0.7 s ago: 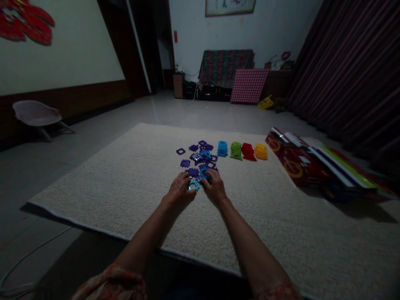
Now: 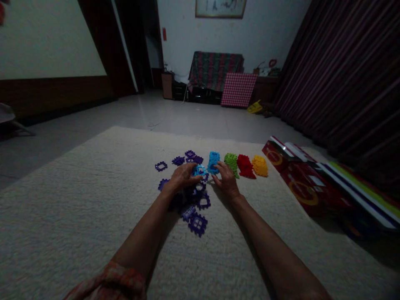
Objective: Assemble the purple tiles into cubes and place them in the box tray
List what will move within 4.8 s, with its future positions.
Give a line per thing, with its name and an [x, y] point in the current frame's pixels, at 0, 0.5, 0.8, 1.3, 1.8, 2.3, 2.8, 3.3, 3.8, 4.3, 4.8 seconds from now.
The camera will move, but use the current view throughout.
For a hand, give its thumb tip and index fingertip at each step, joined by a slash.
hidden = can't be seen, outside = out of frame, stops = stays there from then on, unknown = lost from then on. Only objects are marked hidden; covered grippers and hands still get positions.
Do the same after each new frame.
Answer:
light blue open-frame tile: [201, 172] [201, 165] [202, 167] [204, 169] [207, 172] [214, 168] stops
light blue square tile: hidden hidden hidden hidden hidden hidden hidden [197, 169] [196, 169] [192, 176] [194, 178]
left hand: [199, 176]/[198, 167] [202, 170]/[200, 162] [203, 172]/[201, 162] [204, 175]/[204, 164] [205, 178]/[208, 167] [206, 182]/[208, 172] [205, 183]/[204, 179] [195, 168]/[198, 166] [187, 171]/[187, 167] [186, 175]/[186, 172] [186, 174]/[190, 170]
right hand: [213, 173]/[212, 166] [219, 173]/[216, 166] [217, 173]/[212, 166] [215, 174]/[211, 165] [211, 178]/[207, 170] [220, 172]/[218, 163] [219, 175]/[216, 165] [218, 176]/[214, 166] [199, 184]/[195, 173] [197, 184]/[194, 184] [200, 181]/[196, 180]

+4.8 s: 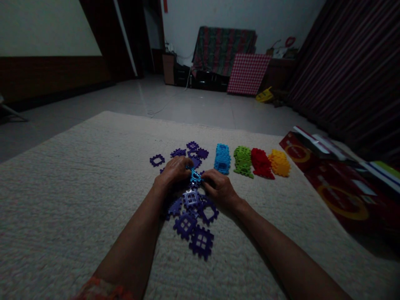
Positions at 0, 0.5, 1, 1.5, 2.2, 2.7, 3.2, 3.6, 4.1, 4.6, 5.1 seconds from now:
light blue square tile: [197, 177] [206, 174] [206, 174] [227, 170] [223, 168] hidden hidden hidden hidden hidden hidden
light blue lattice tile: hidden [191, 169] [192, 169] [192, 164] [203, 166] [211, 170] [213, 171] [213, 168] [211, 166] [214, 167] [218, 167]
left hand: [187, 171]/[192, 166] [189, 171]/[194, 167] [189, 171]/[194, 166] [190, 168]/[194, 163] [203, 168]/[209, 159] [207, 172]/[215, 156] [208, 173]/[216, 166] [208, 172]/[216, 161] [209, 168]/[213, 160] [212, 172]/[216, 165] [216, 168]/[219, 161]
right hand: [205, 181]/[200, 181] [214, 178]/[208, 171] [211, 177]/[207, 171] [226, 168]/[223, 164] [223, 170]/[221, 163] [216, 174]/[211, 168] [216, 173]/[211, 170] [217, 171]/[212, 163] [216, 169]/[212, 165] [217, 169]/[216, 165] [222, 167]/[220, 166]

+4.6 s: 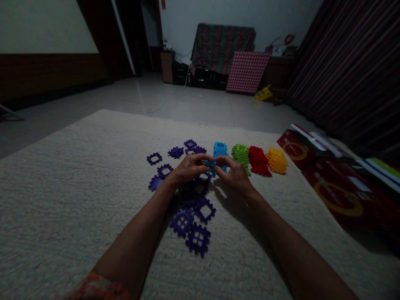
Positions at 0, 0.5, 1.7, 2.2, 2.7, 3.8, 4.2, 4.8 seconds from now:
light blue lattice tile: [211, 165] [215, 165] [213, 171] [213, 170] [213, 170] [218, 171] stops
left hand: [209, 169]/[213, 163] [213, 166]/[216, 159] [206, 181]/[208, 165] [206, 181]/[208, 165] [206, 181]/[208, 165] [199, 181]/[203, 180] [198, 200]/[202, 187] [205, 218]/[208, 198]
right hand: [214, 166]/[213, 163] [219, 164]/[217, 164] [221, 169]/[218, 167] [220, 170]/[217, 167] [220, 170]/[216, 166] [204, 203]/[201, 194] [212, 199]/[205, 195] [219, 196]/[211, 194]

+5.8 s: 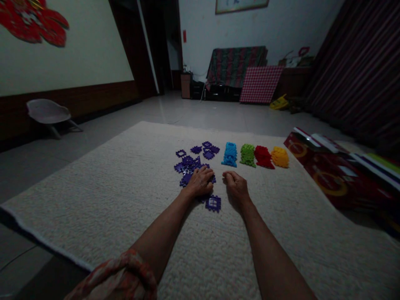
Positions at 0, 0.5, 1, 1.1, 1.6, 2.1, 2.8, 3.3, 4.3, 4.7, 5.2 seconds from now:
solid purple square tile: hidden hidden hidden hidden hidden hidden hidden [214, 151] [212, 162] [213, 162] [218, 165]
left hand: [210, 183]/[215, 175] [211, 180]/[214, 174] [225, 215]/[223, 204] [223, 215]/[223, 204] [215, 192]/[216, 190] [213, 184]/[211, 183] [214, 155]/[216, 156] [218, 156]/[215, 150] [212, 166]/[214, 156] [213, 155]/[213, 163] [218, 160]/[222, 163]
right hand: [226, 174]/[222, 176] [226, 174]/[222, 175] [229, 173]/[224, 175] [229, 173]/[224, 175] [229, 174]/[224, 175] [225, 179]/[221, 180] [227, 177]/[223, 178] [227, 177]/[224, 178] [227, 176]/[223, 177] [226, 176]/[223, 177] [225, 174]/[226, 162]

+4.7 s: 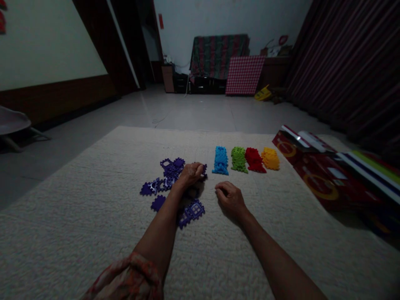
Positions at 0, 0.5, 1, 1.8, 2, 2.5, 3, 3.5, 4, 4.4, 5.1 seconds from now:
solid purple square tile: [202, 172] [209, 176] [212, 179] [211, 182] [211, 183] [210, 182] [209, 170] [205, 151] stops
left hand: [202, 166]/[203, 174] [208, 171]/[212, 172] [209, 173]/[216, 174] [206, 178]/[210, 179] [204, 179]/[209, 179] [200, 176]/[204, 176] [191, 164]/[196, 159] [190, 163]/[195, 158] [184, 162]/[190, 157] [190, 169]/[195, 165] [188, 168]/[194, 165]
right hand: [218, 189]/[215, 191] [217, 186]/[217, 173] [211, 185]/[211, 171] [209, 186]/[209, 176] [209, 186]/[209, 176] [209, 186]/[208, 178] [208, 173]/[205, 165] [204, 152]/[204, 147] [198, 176]/[196, 170] [198, 179]/[195, 175] [203, 173]/[201, 178]

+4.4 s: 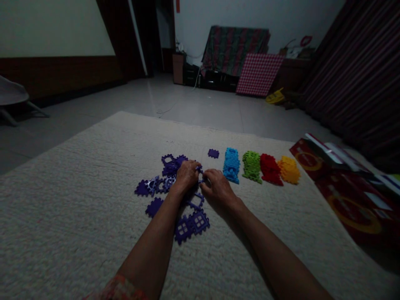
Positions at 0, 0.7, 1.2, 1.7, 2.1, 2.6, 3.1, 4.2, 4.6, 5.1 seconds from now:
purple square tile: [200, 173] [203, 172] [205, 176] [206, 181] [205, 183] [210, 153] [215, 152] stops
left hand: [195, 170]/[200, 166] [193, 168]/[200, 165] [196, 173]/[205, 172] [201, 189]/[208, 178] [202, 189]/[208, 179] [208, 159]/[212, 151] [211, 157]/[216, 151] [197, 167]/[198, 168] [198, 161]/[205, 157] [200, 161]/[204, 156]
right hand: [203, 184]/[201, 179] [211, 177]/[208, 183] [211, 184]/[204, 180] [235, 182]/[235, 190] [236, 182]/[234, 190] [237, 179]/[236, 188] [236, 179]/[235, 189] [223, 185]/[219, 187] [219, 189]/[212, 190] [223, 185]/[219, 184]

